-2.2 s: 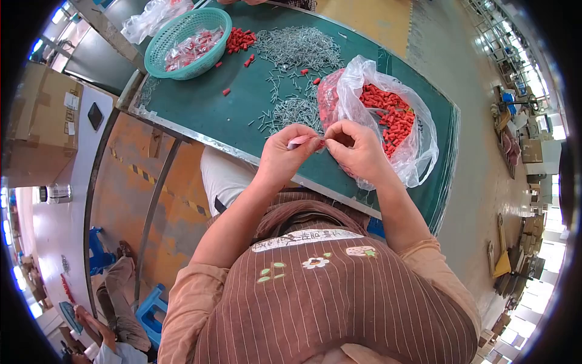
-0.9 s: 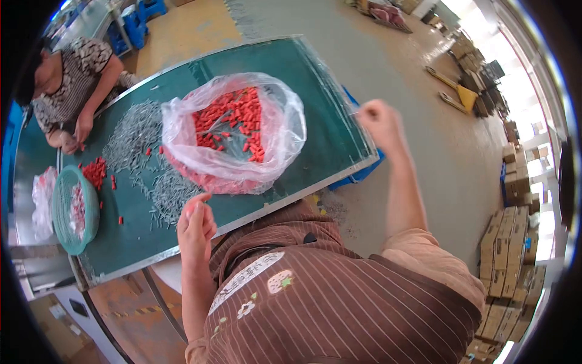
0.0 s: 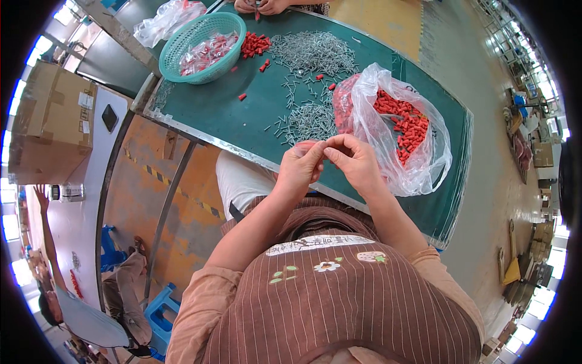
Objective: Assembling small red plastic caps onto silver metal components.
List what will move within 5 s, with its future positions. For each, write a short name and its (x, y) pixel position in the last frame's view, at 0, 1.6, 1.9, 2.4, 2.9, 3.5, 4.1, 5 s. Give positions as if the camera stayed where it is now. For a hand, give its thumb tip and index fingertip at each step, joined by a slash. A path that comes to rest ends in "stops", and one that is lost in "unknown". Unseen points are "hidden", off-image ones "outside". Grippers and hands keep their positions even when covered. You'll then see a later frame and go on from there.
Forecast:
small clear zip bag: (323, 147) (318, 149) (318, 142) (328, 153) (336, 148) (302, 151) (297, 157) (317, 141)
bunch of empty clear zip bags: (305, 147) (288, 152) (290, 144) (314, 155) (319, 147) (284, 155) (281, 156) (304, 136)
pinch of silver screws: hidden hidden hidden hidden hidden hidden (322, 125) (317, 137)
left hand: (322, 143)/(326, 152) (313, 150)/(312, 154) (311, 145)/(310, 149) (324, 154)/(321, 155) (329, 148)/(327, 152) (294, 152)/(295, 154) (290, 153)/(291, 155) (317, 137)/(314, 142)
right hand: (328, 152)/(325, 146) (335, 142)/(333, 136) (330, 145)/(329, 138) (330, 150)/(332, 150) (341, 149)/(343, 148) (315, 140)/(316, 132) (320, 121)/(321, 121) (322, 141)/(320, 134)

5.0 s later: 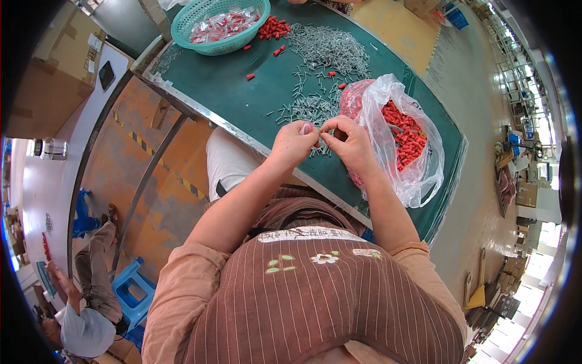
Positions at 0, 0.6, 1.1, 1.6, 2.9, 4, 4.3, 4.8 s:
small clear zip bag: (319, 136) (315, 137) (310, 146) (329, 142) (336, 150) (332, 152) (331, 159) (336, 159)
bunch of empty clear zip bags: (306, 129) (296, 123) (290, 134) hidden (319, 146) (314, 144) (316, 145) (316, 152)
pinch of red plastic caps: hidden hidden hidden hidden (358, 150) (331, 152) (333, 155) (338, 162)
left hand: (320, 132)/(316, 137) (312, 130)/(308, 137) (305, 139)/(301, 145) (324, 147)/(324, 152) (330, 148)/(326, 150) (329, 150)/(325, 152) (333, 152)/(330, 155) (332, 156)/(329, 156)
right hand: (325, 137)/(324, 131) (325, 142)/(321, 135) (387, 121)/(387, 116) (380, 122)/(377, 118) (365, 155)/(362, 149) (339, 158)/(337, 146) (338, 163)/(336, 155) (345, 160)/(345, 156)

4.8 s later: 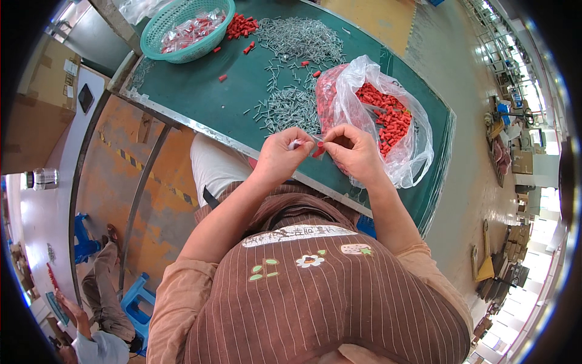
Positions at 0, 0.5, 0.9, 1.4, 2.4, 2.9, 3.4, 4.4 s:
small clear zip bag: (317, 147) (322, 138) (312, 146) (313, 142) (336, 166) hidden hidden hidden
bunch of empty clear zip bags: (296, 144) (296, 139) (284, 143) (286, 141) (307, 157) (322, 146) (308, 144) (303, 134)
pinch of red plastic caps: (319, 150) (323, 141) (312, 148) (313, 145) (336, 168) hidden hidden hidden
left hand: (312, 145)/(310, 146) (316, 141)/(317, 138) (305, 143)/(302, 142) (307, 141)/(305, 140) (324, 161)/(324, 163) (328, 151)/(333, 148) (320, 147)/(318, 153) (318, 135)/(318, 146)
right hand: (326, 148)/(326, 143) (330, 139)/(330, 130) (324, 146)/(321, 137) (322, 144)/(322, 135) (347, 170)/(352, 166) (463, 208)/(468, 203) (326, 154)/(327, 142) (329, 132)/(325, 135)

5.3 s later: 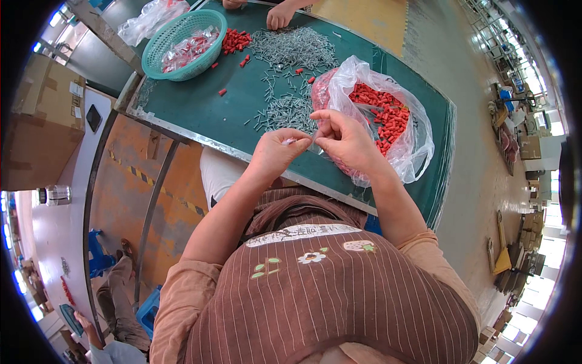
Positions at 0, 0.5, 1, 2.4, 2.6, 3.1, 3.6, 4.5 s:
small clear zip bag: (314, 140) (311, 139) (304, 153) (287, 150) (292, 149) (297, 147) (300, 145) (312, 141)
bunch of empty clear zip bags: (289, 141) (289, 136) (286, 151) (272, 151) (277, 148) (281, 145) (285, 142) (300, 136)
pinch of silver screws: hidden hidden hidden hidden (306, 118) (309, 118) (314, 118) (314, 135)
left hand: (309, 141)/(307, 143) (306, 139)/(303, 142) (304, 154)/(299, 156) (285, 150)/(285, 152) (289, 149)/(289, 151) (293, 147)/(290, 150) (297, 144)/(294, 147) (310, 140)/(306, 144)
right hand: (320, 142)/(313, 119) (317, 138)/(320, 133) (309, 152)/(309, 150) (300, 119)/(299, 115) (306, 118)/(304, 115) (313, 117)/(309, 118) (318, 120)/(315, 121) (321, 140)/(321, 140)

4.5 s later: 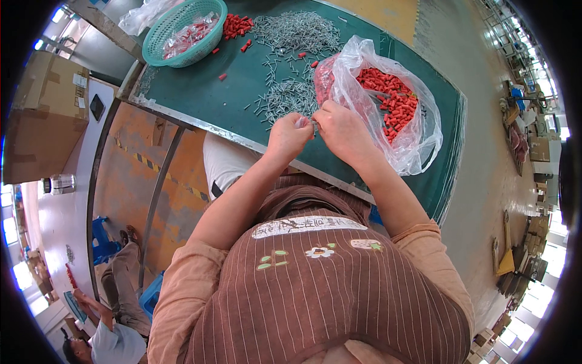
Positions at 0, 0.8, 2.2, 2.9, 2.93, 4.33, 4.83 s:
small clear zip bag: (314, 126) (316, 124) (291, 129) (317, 128) (323, 128) (321, 136) (323, 140)
bunch of empty clear zip bags: (301, 122) (297, 120) (277, 118) (301, 122) (307, 122) (307, 127) (306, 127)
pinch of red plastic caps: hidden hidden hidden (371, 120) (364, 123) (319, 141) hidden
left hand: (312, 126)/(308, 130) (310, 126)/(308, 129) (289, 119)/(284, 126) (305, 131)/(302, 133) (313, 129)/(309, 132) (323, 131)/(318, 135) (324, 134)/(317, 140)
right hand: (323, 126)/(323, 126) (330, 124)/(328, 119) (369, 139)/(369, 140) (377, 122)/(378, 120) (369, 127)/(372, 122) (335, 137)/(334, 133) (334, 146)/(330, 137)

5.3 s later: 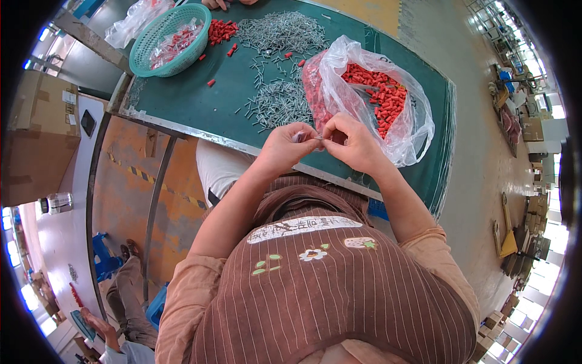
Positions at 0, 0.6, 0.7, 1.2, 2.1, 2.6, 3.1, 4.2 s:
small clear zip bag: (321, 143) (324, 140) (324, 140) (323, 135) (325, 135) (398, 146) hidden hidden
bunch of empty clear zip bags: (299, 136) (299, 136) (298, 136) (295, 134) (298, 135) (292, 136) (327, 136) (322, 146)
left hand: (320, 141)/(317, 144) (319, 141)/(314, 143) (319, 140)/(315, 144) (319, 135)/(318, 135) (320, 136)/(318, 135) (311, 139)/(316, 138) (344, 137)/(346, 137) (336, 150)/(332, 155)
right hand: (328, 143)/(329, 139) (333, 141)/(333, 134) (333, 139)/(333, 131) (333, 134)/(333, 124) (332, 136)/(329, 125) (392, 140)/(391, 134) (440, 159)/(441, 151) (348, 153)/(350, 154)

